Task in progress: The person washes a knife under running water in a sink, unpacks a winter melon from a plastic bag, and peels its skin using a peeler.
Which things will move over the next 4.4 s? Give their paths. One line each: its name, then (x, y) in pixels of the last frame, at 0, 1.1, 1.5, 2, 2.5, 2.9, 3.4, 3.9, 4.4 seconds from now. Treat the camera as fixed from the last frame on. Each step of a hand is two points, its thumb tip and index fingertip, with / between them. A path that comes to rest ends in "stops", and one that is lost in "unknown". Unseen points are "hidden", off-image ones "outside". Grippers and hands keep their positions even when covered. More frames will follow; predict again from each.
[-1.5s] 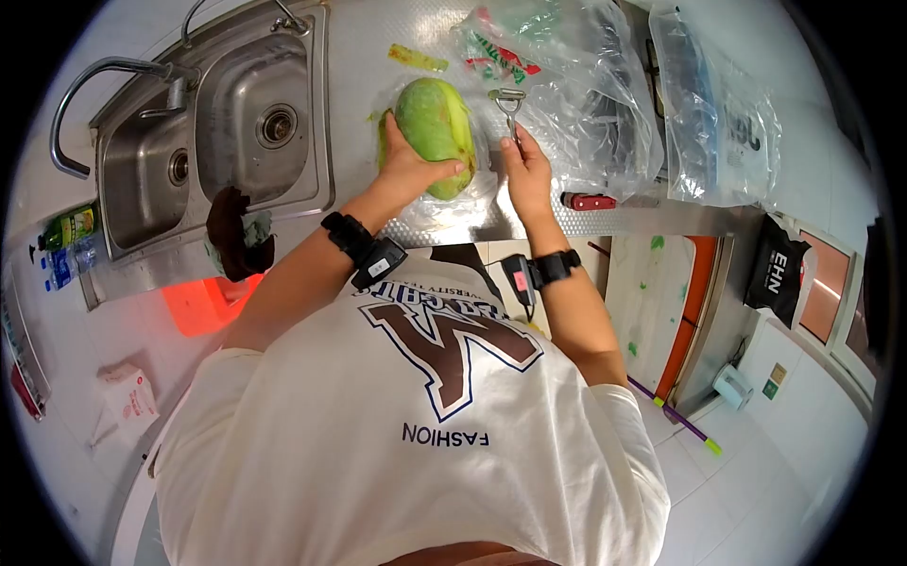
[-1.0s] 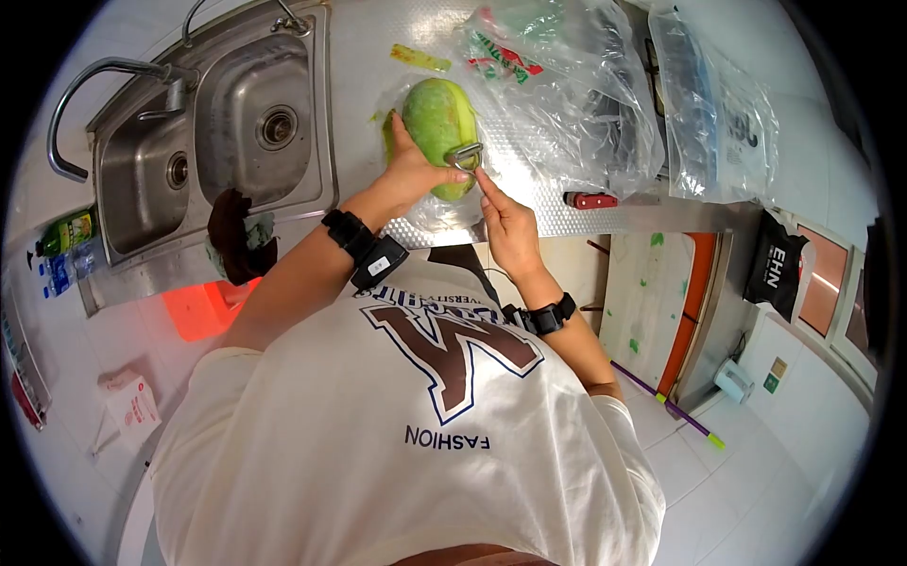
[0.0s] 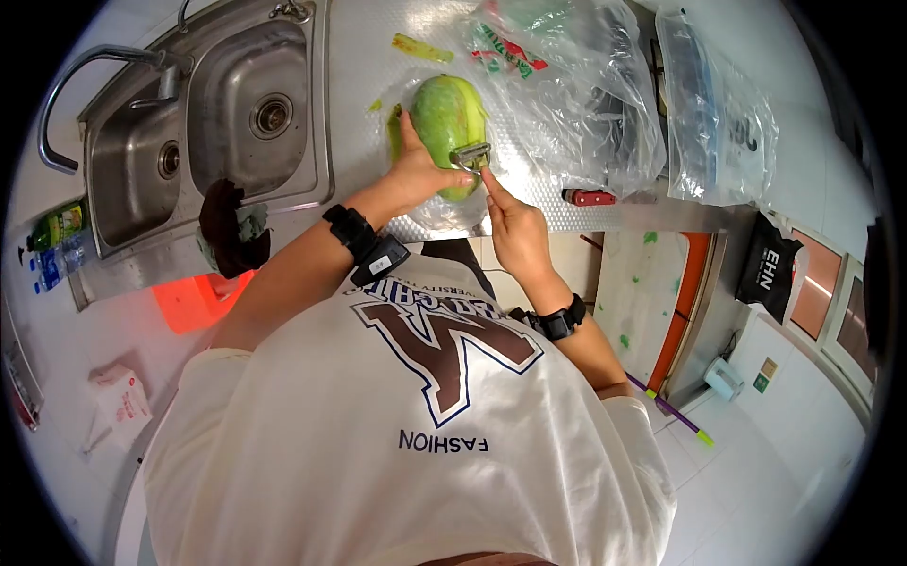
metal peeler: (476, 161) (449, 91) (495, 58) (506, 144) (492, 153) (471, 153) (464, 138) (457, 147) (442, 75)
strip of green melon peel: hidden hidden (454, 106) (433, 102) (383, 106) (375, 121) stops
left hand: (469, 180)/(401, 116) (475, 185)/(405, 119) (479, 186)/(420, 119) (460, 131)/(404, 103) (389, 112)/(375, 96) (464, 185)/(403, 116) (464, 183)/(403, 120) (462, 177)/(409, 116) (472, 193)/(421, 124)
right hand: (492, 205)/(485, 173) (461, 130)/(457, 100) (512, 82)/(507, 61) (514, 182)/(515, 154) (501, 196)/(498, 169) (481, 201)/(476, 170) (478, 182)/(475, 147) (473, 193)/(464, 156) (458, 128)/(453, 94)

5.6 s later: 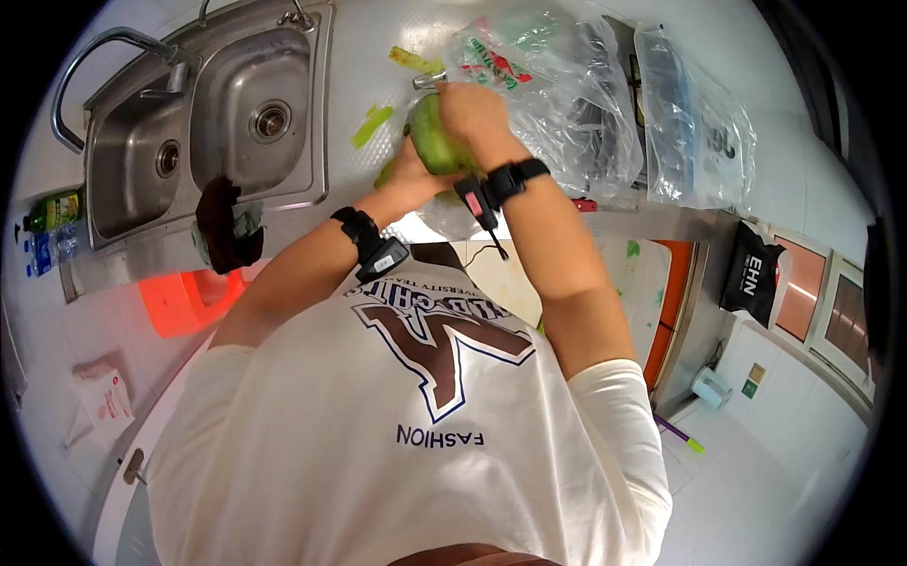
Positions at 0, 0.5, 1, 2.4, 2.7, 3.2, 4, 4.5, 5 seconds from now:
metal peeler: (432, 83) (477, 140) (483, 118) (475, 146) (474, 165) (471, 147) (436, 63) (538, 107) (517, 109)
left hand: (465, 177)/(438, 128) (458, 175)/(437, 129) (446, 184)/(411, 124) (466, 166)/(429, 129) (463, 174)/(433, 128) (458, 163)/(426, 129) (467, 180)/(433, 133) stops
right hand: (449, 100)/(448, 93) (495, 171)/(489, 149) (480, 140)/(480, 124) (482, 186)/(484, 156) (483, 208)/(482, 175) (479, 187)/(480, 154) (456, 76)/(451, 73) (534, 136)/(537, 114) (511, 149)/(509, 126)

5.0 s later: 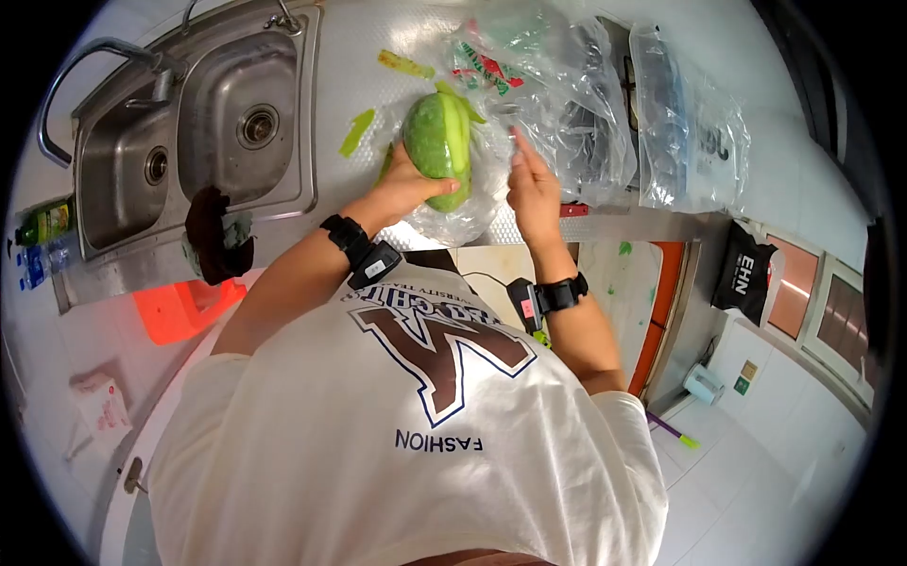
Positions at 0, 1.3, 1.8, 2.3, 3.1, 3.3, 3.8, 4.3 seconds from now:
metal peeler: (509, 117) (425, 85) (482, 83) (471, 150) (461, 165) (459, 157) (437, 100) (406, 88)
left hand: (455, 185)/(425, 140) (451, 170)/(432, 149) (455, 173)/(420, 143) (452, 179)/(382, 139) (456, 186)/(395, 140) stops
right hand: (502, 159)/(499, 135) (440, 96)/(436, 88) (492, 102)/(488, 82) (482, 187)/(481, 162) (467, 203)/(468, 173) (463, 196)/(466, 167) (449, 131)/(446, 106) (427, 83)/(426, 84)

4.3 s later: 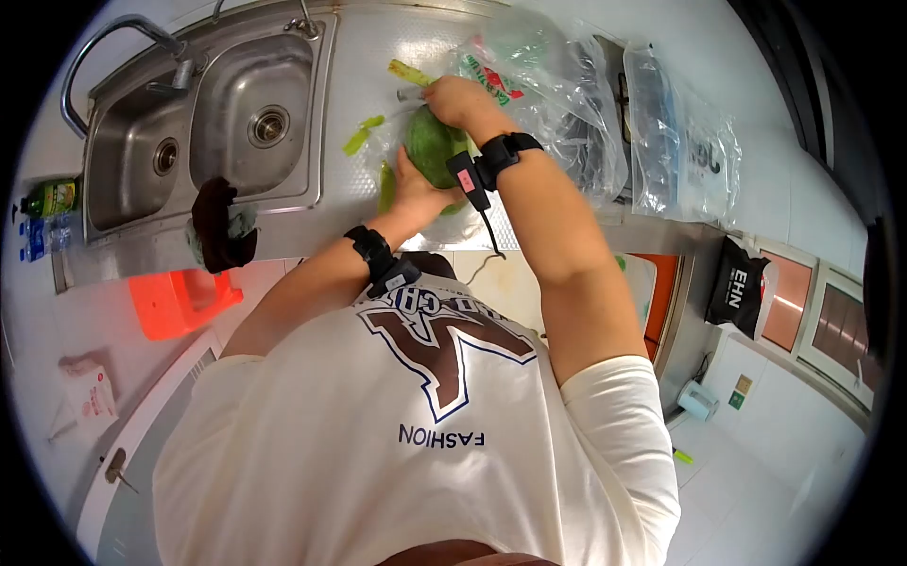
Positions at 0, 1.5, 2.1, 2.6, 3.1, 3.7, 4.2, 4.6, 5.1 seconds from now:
metal peeler: (414, 95) (447, 112) (486, 100) (484, 152) (469, 175) (472, 183) (468, 160) (456, 111) (426, 53)
right hand: (434, 92)/(433, 93) (458, 144)/(454, 122) (493, 125)/(491, 110) (492, 189)/(492, 166) (474, 210)/(476, 186) (480, 217)/(479, 193) (467, 196)/(470, 170) (474, 135)/(468, 119) (444, 63)/(436, 59)

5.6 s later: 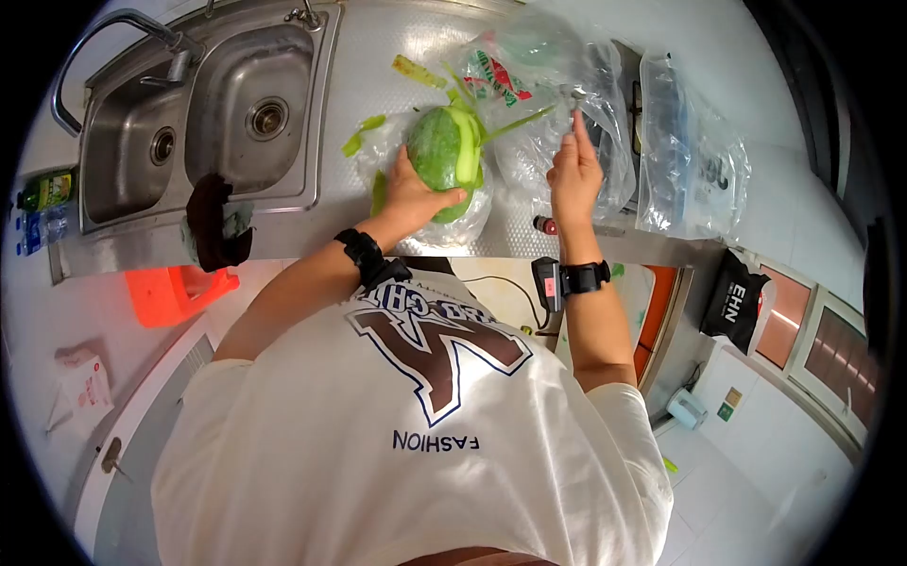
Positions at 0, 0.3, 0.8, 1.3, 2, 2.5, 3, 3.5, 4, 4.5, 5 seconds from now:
metal peeler: (577, 105) (548, 123) (482, 162) (493, 90) (465, 190) (442, 151) (465, 178) (464, 177) (457, 160) (442, 108) (489, 108)
right hand: (564, 137)/(573, 115) (542, 161)/(545, 136) (488, 196)/(489, 172) (494, 107)/(494, 95) (475, 229)/(473, 201) (455, 195)/(450, 164) (473, 218)/(474, 188) (472, 220)/(472, 189) (464, 202)/(464, 168) (456, 143)/(453, 122) (504, 132)/(501, 118)

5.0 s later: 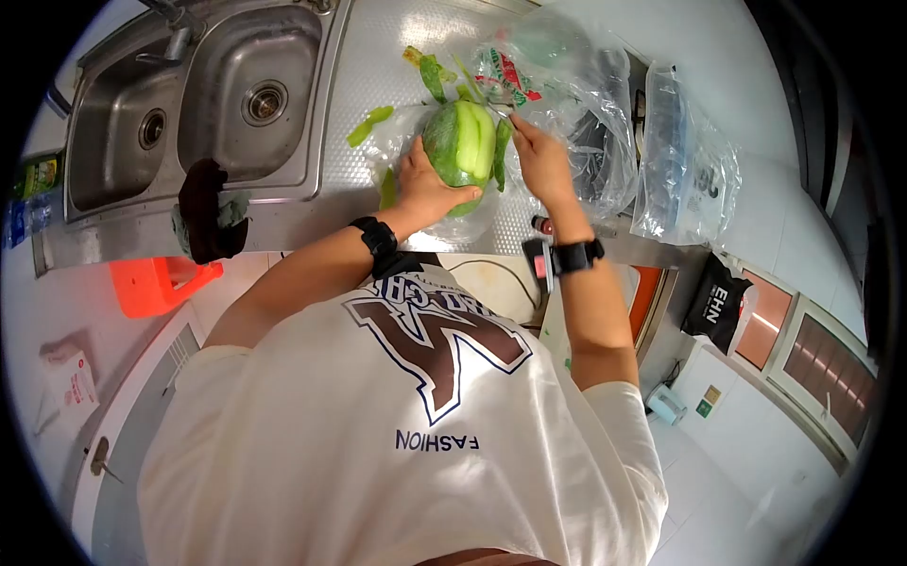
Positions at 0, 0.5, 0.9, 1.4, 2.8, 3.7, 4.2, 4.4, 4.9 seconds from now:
green winter melon: (459, 153) (457, 153) (456, 153) (459, 157) (466, 161) (433, 143) stops
metal peeler: (503, 109) (485, 143) (468, 94) (486, 54) (516, 141) (471, 148) (461, 164) (459, 157) (435, 99)
left hand: (475, 194)/(414, 135) (473, 194)/(414, 134) (473, 193)/(414, 131) (474, 196)/(416, 136) (463, 171)/(442, 162) (460, 182)/(382, 135) (458, 183)/(400, 126) stops
right hand: (516, 134)/(513, 119) (490, 182)/(491, 155) (476, 106)/(471, 103) (492, 76)/(495, 62) (507, 162)/(495, 162) (482, 190)/(482, 159) (471, 210)/(467, 176) (470, 202)/(464, 168) (460, 130)/(444, 101)

